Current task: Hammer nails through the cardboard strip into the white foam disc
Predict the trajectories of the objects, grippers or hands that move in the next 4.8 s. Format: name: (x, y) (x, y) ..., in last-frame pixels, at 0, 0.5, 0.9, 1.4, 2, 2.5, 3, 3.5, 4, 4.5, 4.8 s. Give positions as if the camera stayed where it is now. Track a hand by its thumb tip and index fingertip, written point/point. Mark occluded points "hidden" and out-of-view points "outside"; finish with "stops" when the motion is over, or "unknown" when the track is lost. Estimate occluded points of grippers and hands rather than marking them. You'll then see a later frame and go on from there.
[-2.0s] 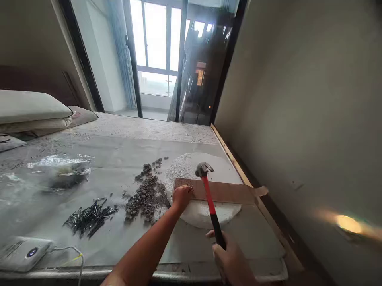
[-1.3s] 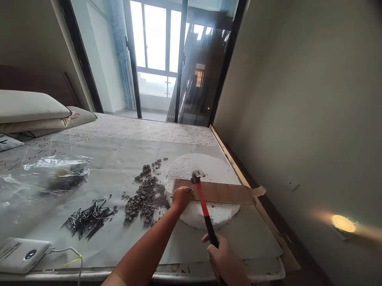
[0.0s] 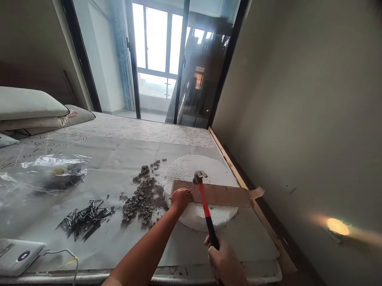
claw hammer with red and black handle: (207, 213) (206, 212) (205, 215) (177, 233) (193, 235) (189, 237) stops
left hand: (191, 191)/(191, 195) (189, 192)/(191, 189) (181, 184)/(182, 188) (145, 194)/(149, 195) (148, 197)/(151, 197) (171, 205)/(175, 200) (175, 204)/(179, 201) (172, 206)/(176, 201) (167, 196)/(171, 191) (171, 196)/(175, 200) (171, 199)/(176, 200)
right hand: (208, 246)/(205, 244) (209, 248)/(205, 244) (204, 245)/(203, 243) (199, 264)/(195, 253) (214, 246)/(208, 238) (187, 207)/(188, 211) (177, 192)/(177, 194) (171, 191)/(175, 188) (172, 184)/(172, 185) (177, 192)/(180, 194) (177, 193)/(178, 194)

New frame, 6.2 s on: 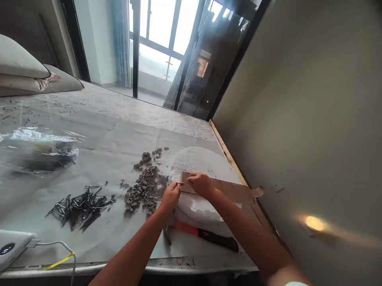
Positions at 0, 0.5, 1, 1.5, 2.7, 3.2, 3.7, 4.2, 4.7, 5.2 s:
left hand: (181, 185)/(185, 185) (180, 197)/(183, 189) (179, 199)/(183, 189) (182, 195)/(185, 189) unknown
right hand: (189, 181)/(189, 184) (190, 188)/(189, 190) (189, 186)/(190, 188) (192, 174)/(191, 176) (192, 187)/(190, 189) (189, 187)/(190, 185) (187, 190)/(190, 187) (189, 190)/(192, 190) (188, 190)/(189, 191) (187, 191)/(188, 188)

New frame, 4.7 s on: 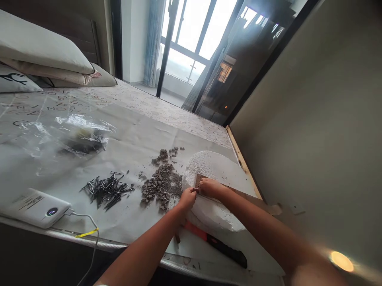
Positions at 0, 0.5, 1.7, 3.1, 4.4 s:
small handful of dark nails: (196, 190) (196, 189) hidden (199, 194) (201, 196)
left hand: (196, 193)/(201, 191) (196, 193)/(201, 190) (202, 200)/(207, 191) (206, 192)/(205, 188) (204, 190)/(204, 190)
right hand: (202, 190)/(203, 191) (201, 190)/(202, 188) (216, 193)/(215, 195) (217, 189)/(214, 190) (209, 187)/(208, 190)

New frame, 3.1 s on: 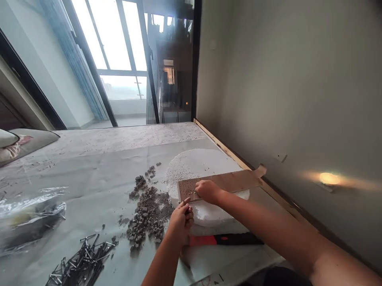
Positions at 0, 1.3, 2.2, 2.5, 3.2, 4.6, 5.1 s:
right hand: (202, 193)/(201, 195) (190, 199)/(191, 202) (200, 196)/(200, 198) (199, 195)/(199, 197) (192, 187)/(190, 189) (192, 197)/(193, 197) (189, 202)/(192, 196)

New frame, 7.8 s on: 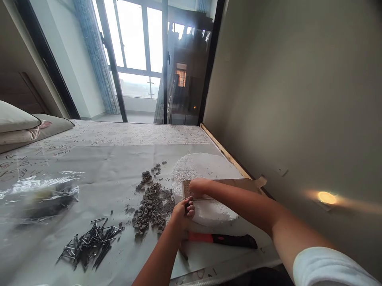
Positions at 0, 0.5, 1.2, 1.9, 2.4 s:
right hand: (196, 197)/(196, 193) (195, 196)/(197, 193) (193, 190)/(193, 192) (195, 196)/(196, 196) (193, 194)/(193, 194)

